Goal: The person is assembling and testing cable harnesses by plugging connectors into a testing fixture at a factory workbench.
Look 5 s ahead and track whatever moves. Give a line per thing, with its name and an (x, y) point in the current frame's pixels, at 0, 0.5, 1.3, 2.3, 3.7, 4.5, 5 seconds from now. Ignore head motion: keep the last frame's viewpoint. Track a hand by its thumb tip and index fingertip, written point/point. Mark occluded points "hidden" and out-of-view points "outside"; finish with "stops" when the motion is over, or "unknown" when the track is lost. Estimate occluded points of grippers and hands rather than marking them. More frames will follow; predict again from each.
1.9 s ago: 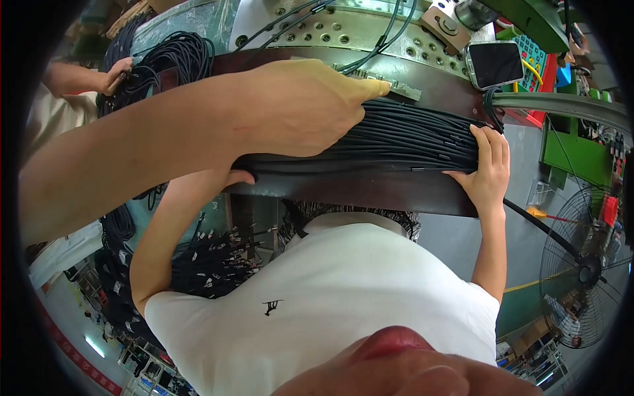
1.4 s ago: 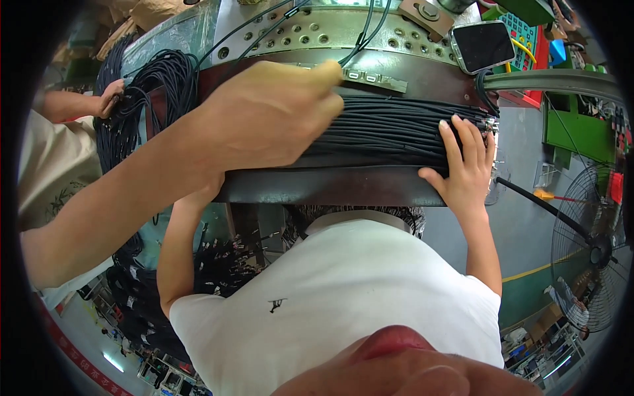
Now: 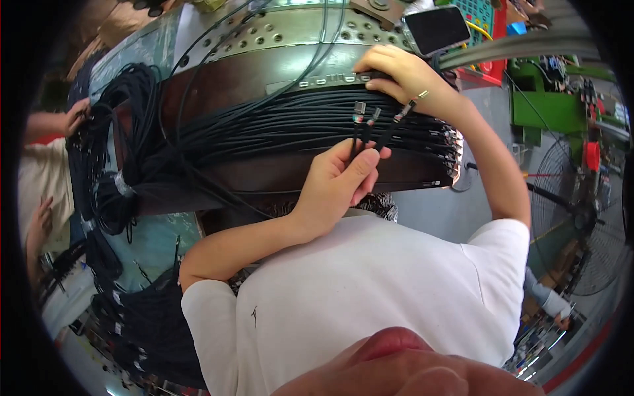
black multi-connector cable: (361, 144) (305, 126) (256, 132) (293, 130) (297, 126) (326, 146) (339, 116)
left hand: (375, 150)/(386, 155) (321, 124)/(337, 120) (248, 113)/(274, 100) (281, 106)/(310, 119) (312, 133)/(313, 150) (336, 106)/(353, 149) (358, 151)/(360, 152)
right hand: (370, 83)/(362, 68) (325, 120)/(328, 127) (331, 77)/(325, 74) (330, 88)/(330, 80) (357, 83)/(351, 73) (353, 85)/(355, 80) (370, 74)/(369, 67)

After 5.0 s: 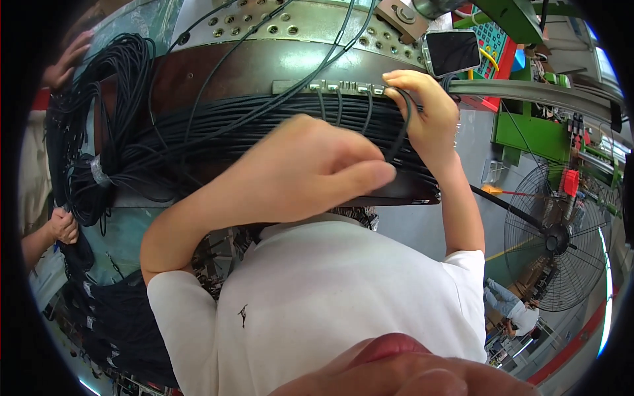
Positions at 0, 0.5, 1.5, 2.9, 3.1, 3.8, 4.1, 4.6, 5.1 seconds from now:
metal connector fixture bar: (339, 87) (339, 87) (339, 87) (316, 86) (323, 87) (326, 42) (328, 25) outside outside
black multi-connector cable: (327, 56) (328, 55) (325, 89) hidden hidden hidden hidden hidden hidden
black multi-connector cable: (365, 134) (326, 156) (351, 159) (326, 171) (323, 172) (310, 54) (296, 78) (302, 80) (301, 82)
left hand: (378, 173)/(372, 170) outside (339, 35)/(369, 72) (286, 110)/(287, 77) (294, 92)/(285, 78) outside outside outside outside
right hand: (389, 89)/(391, 82) (382, 99)/(386, 94) (367, 4)/outside (335, 95)/(350, 102) (350, 92)/(352, 83) outside outside outside outside

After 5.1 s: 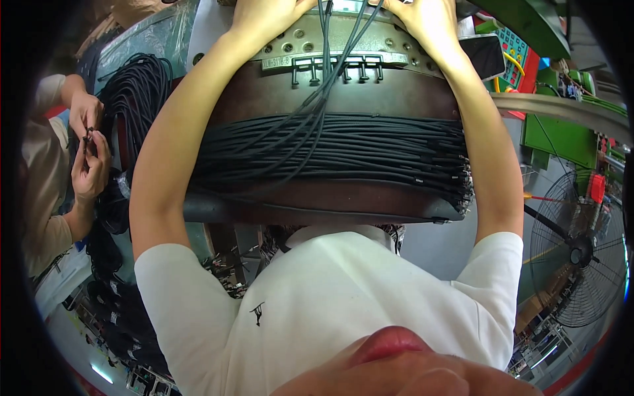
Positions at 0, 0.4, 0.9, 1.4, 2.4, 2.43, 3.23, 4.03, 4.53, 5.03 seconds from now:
metal connector fixture bar: (337, 60) (337, 60) (337, 60) (337, 60) (351, 81) (357, 82) (381, 86) (364, 101) (356, 110) (356, 110)
black multi-connector cable: hidden hidden hidden hidden hidden hidden (356, 163) (357, 164) (346, 162) (309, 161)
black plastic molding runner: (338, 68) (338, 68) (338, 68) (338, 68) (360, 61) (360, 51) hidden hidden hidden hidden
left hand: outside (256, 228)/(256, 219) (242, 202)/(241, 190) (240, 201)/(237, 192) (318, 98)/(304, 80) (320, 97)/(306, 81) (261, 172)/(268, 148) (364, 146)/(382, 161) (342, 136)/(361, 157) (292, 124)/(322, 143)
right hand: (388, 1)/outside (481, 193)/(487, 184) (419, 197)/(422, 188) (424, 195)/(423, 187) (361, 58)/(378, 50) (361, 56)/(380, 48) (426, 186)/(430, 178) (381, 107)/(377, 91) (373, 133)/(361, 120) (359, 106)/(358, 97)

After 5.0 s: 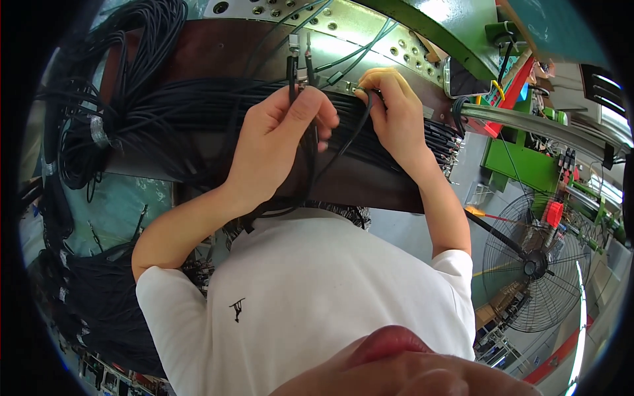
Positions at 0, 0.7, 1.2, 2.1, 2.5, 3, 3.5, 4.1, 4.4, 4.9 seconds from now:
metal connector fixture bar: hidden hidden hidden hidden hidden hidden hidden outside (380, 5) (354, 35)
metal connector fixture bar: (345, 87) (345, 87) (345, 87) (345, 87) (345, 87) (345, 87) (345, 87) (345, 87) (345, 87) (379, 99)
black multi-connector cable: (332, 73) (332, 73) (332, 73) (332, 73) (332, 73) (332, 73) (318, 74) (332, 66) (301, 69) (191, 32)
black multi-connector cable: (309, 134) (341, 155) (342, 156) (364, 159) (376, 170) (414, 147) (352, 159) (349, 162) (349, 162) (352, 166)
black plastic molding runner: hidden hidden hidden hidden hidden hidden hidden hidden (373, 8) (354, 43)
left hand: (315, 88)/(334, 115) (353, 118)/(369, 143) (357, 118)/(373, 140) (377, 78)/(399, 98) (402, 110)/(383, 115) (411, 165)/(415, 123) outside (379, 28)/(390, 52) (299, 45)/(279, 95) outside/(188, 7)
right hand: (363, 93)/(366, 84) (378, 95)/(378, 85) (379, 98)/(379, 91) (396, 107)/(399, 100) (438, 109)/(442, 98) (408, 110)/(416, 106) (417, 100)/(416, 87) (416, 1)/(420, 3) (397, 12)/(393, 13) (383, 93)/(383, 71)

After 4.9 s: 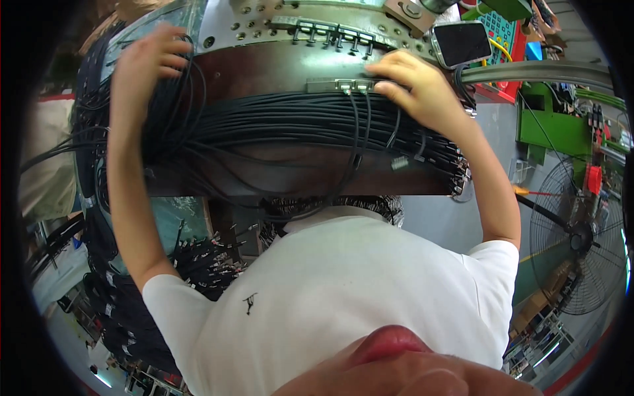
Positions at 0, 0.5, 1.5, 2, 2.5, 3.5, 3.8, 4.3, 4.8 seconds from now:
metal connector fixture bar: (362, 86) (353, 49) outside outside outside outside outside hidden hidden
black multi-connector cable: (357, 158) (327, 58) (322, 74) (326, 72) (322, 76) stops
left hand: (161, 38)/(175, 50) outside/(362, 7) outside outside outside (245, 195)/(237, 180) (244, 187)/(240, 175) (266, 219)/(274, 196) (413, 131)/(428, 150)
right hand: (374, 80)/(367, 58) outside outside outside outside (414, 187)/(419, 174) (417, 179)/(420, 169) (461, 171)/(468, 160) (346, 59)/(346, 25)

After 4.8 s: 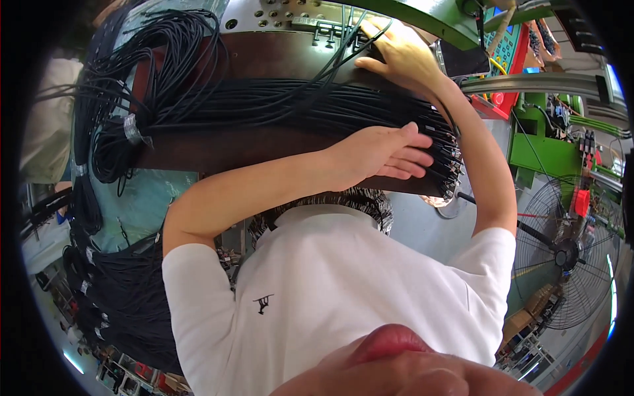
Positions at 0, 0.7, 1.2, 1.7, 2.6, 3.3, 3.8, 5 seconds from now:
metal connector fixture bar: (342, 30) (372, 66) (378, 79) stops
black multi-connector cable: hidden hidden hidden (439, 167) (352, 117) (328, 108) (350, 142) (372, 130)
black plastic molding runner: (342, 37) (375, 48) (479, 158) hidden hidden hidden hidden hidden
left hand: (415, 126)/(426, 150) (340, 69)/(340, 53) (337, 120)/(346, 96) (437, 168)/(421, 163) (360, 119)/(368, 126) (329, 86)/(350, 96) (354, 113)/(372, 132) (370, 121)/(376, 141)
right hand: (361, 59)/(367, 30) (390, 53)/(390, 49) (465, 184)/(466, 182) (404, 170)/(407, 159) (363, 117)/(345, 111) (373, 83)/(372, 75) (377, 84)/(375, 73) (412, 94)/(410, 83)

